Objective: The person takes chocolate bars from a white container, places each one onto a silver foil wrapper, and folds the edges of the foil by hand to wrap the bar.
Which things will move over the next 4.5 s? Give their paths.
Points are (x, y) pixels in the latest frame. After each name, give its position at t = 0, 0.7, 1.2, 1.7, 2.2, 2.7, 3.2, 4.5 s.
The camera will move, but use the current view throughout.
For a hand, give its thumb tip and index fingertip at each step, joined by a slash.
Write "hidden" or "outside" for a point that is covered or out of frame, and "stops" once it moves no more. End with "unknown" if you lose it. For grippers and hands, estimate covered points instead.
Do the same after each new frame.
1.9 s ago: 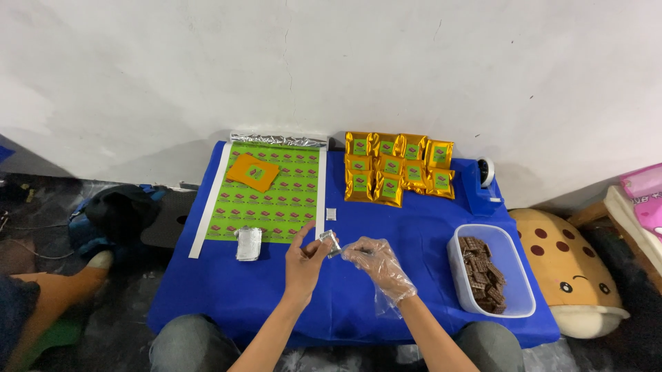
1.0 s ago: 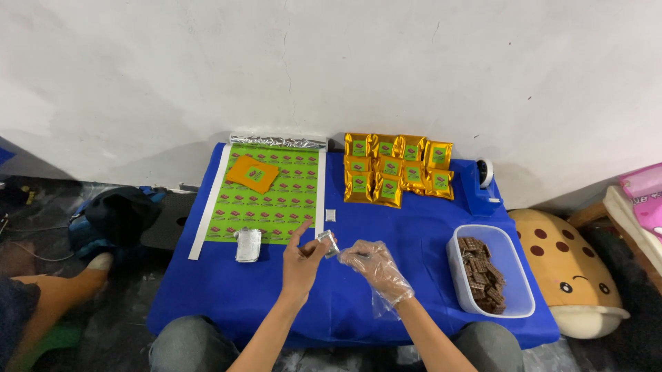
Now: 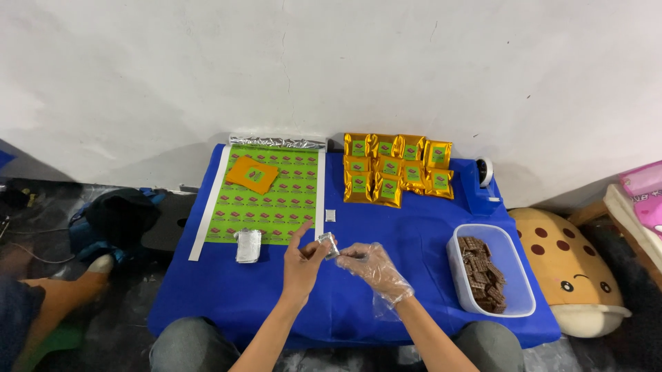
silver foil-wrapped chocolate bar: (328, 246) (327, 244) (326, 245) (334, 250) (321, 244) (320, 241) (324, 245) (340, 258)
left hand: (328, 246)/(312, 222) (326, 243)/(310, 222) (324, 243)/(308, 222) (332, 250)/(315, 228) (319, 241)/(300, 221) (319, 241)/(300, 216) (323, 241)/(304, 220) (343, 266)/(324, 226)
right hand: (336, 262)/(336, 261) (336, 258)/(339, 261) (337, 262)/(342, 266) (333, 262)/(339, 269) (328, 260)/(334, 269) (324, 277)/(325, 279) (331, 263)/(335, 269) (340, 251)/(344, 259)

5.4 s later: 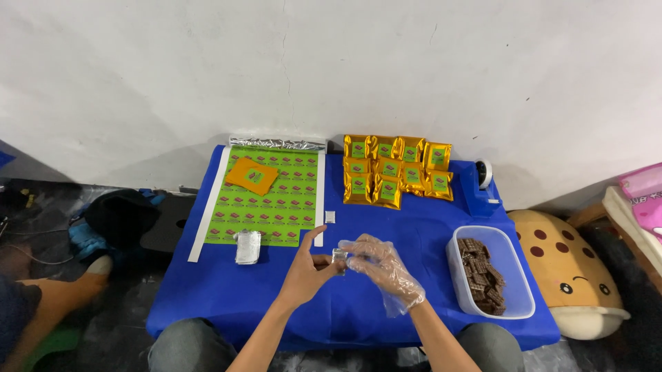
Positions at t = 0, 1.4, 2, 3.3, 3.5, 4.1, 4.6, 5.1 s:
silver foil-wrapped chocolate bar: (339, 259) (339, 257) (328, 251) (331, 251) (333, 252) (333, 254) (334, 263) (337, 249)
left hand: (343, 264)/(325, 228) (340, 264)/(325, 228) (336, 252)/(335, 240) (336, 256)/(333, 246) (334, 251)/(335, 252) (332, 255)/(331, 245) (327, 258)/(329, 255) (331, 251)/(329, 242)
right hand: (346, 262)/(340, 254) (351, 245)/(335, 263) (338, 256)/(341, 264) (330, 261)/(337, 267) (331, 262)/(335, 266) (331, 262)/(332, 264) (331, 268)/(332, 269) (336, 257)/(340, 262)

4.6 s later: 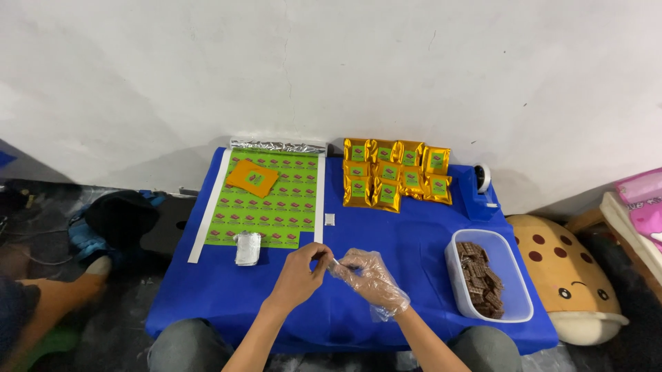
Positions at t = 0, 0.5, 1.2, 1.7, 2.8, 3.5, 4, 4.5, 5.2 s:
silver foil-wrapped chocolate bar: (335, 266) (339, 252) (333, 254) (337, 256) (338, 253) stops
left hand: (329, 261)/(330, 257) (332, 254)/(330, 245) (322, 245)/(325, 241) (332, 252)/(334, 251) (331, 250)/(341, 249) (333, 251)/(342, 247) (334, 250)/(334, 240) (330, 249)/(343, 248) (337, 255)/(337, 246)
right hand: (332, 270)/(333, 271) (338, 260)/(341, 265) (338, 263)/(343, 266) (334, 263)/(338, 269) (337, 263)/(340, 265) (337, 262)/(340, 266) (338, 257)/(345, 268) (342, 256)/(349, 268) (343, 253)/(349, 263)

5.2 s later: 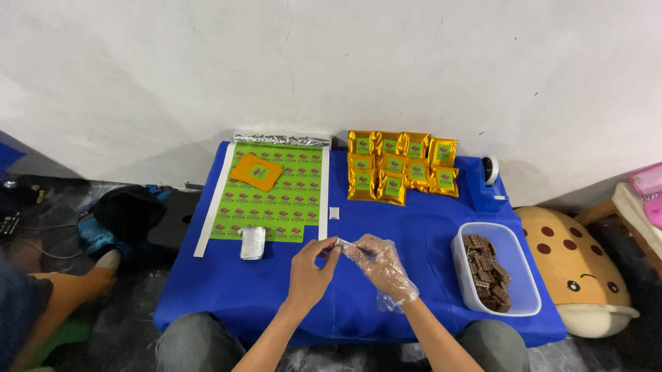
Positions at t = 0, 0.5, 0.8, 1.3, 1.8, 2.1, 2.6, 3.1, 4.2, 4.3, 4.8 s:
left hand: (338, 249)/(338, 240) (339, 253)/(339, 242) (337, 252)/(332, 233) (337, 251)/(334, 238) (338, 251)/(347, 253) (340, 251)/(343, 248) (340, 251)/(343, 247) (338, 248)/(354, 247) (341, 254)/(341, 240) (342, 253)/(343, 240) (338, 254)/(341, 247)

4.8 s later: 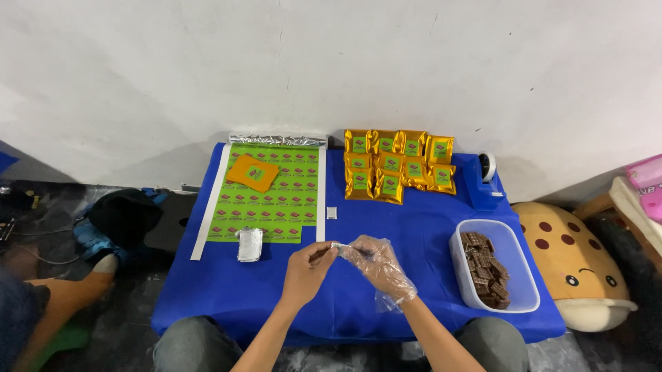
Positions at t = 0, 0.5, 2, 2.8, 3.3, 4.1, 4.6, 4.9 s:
left hand: (335, 253)/(338, 246) (336, 253)/(339, 250) (344, 263)/(339, 242) (345, 270)/(335, 235) (342, 262)/(327, 230) (340, 269)/(327, 228) (342, 273)/(331, 233) (347, 271)/(333, 233)
right hand: (343, 253)/(343, 253) (343, 253)/(344, 256) (343, 256)/(341, 254) (339, 261)/(336, 255) (365, 238)/(348, 218) (336, 258)/(333, 249) (334, 262)/(332, 252) (339, 254)/(334, 251)

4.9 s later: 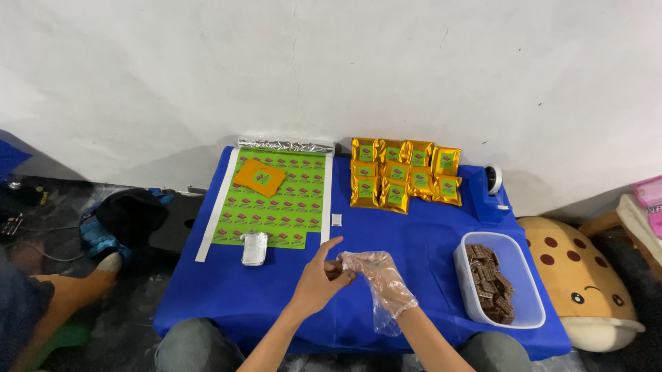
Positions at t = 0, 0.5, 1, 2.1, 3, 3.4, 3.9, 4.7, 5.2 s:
right hand: (346, 261)/(341, 258) (347, 264)/(343, 254) (348, 260)/(345, 255) (361, 253)/(356, 249) (342, 267)/(339, 259) (352, 260)/(345, 257) (348, 264)/(346, 263) (350, 265)/(348, 265) (361, 252)/(356, 249)

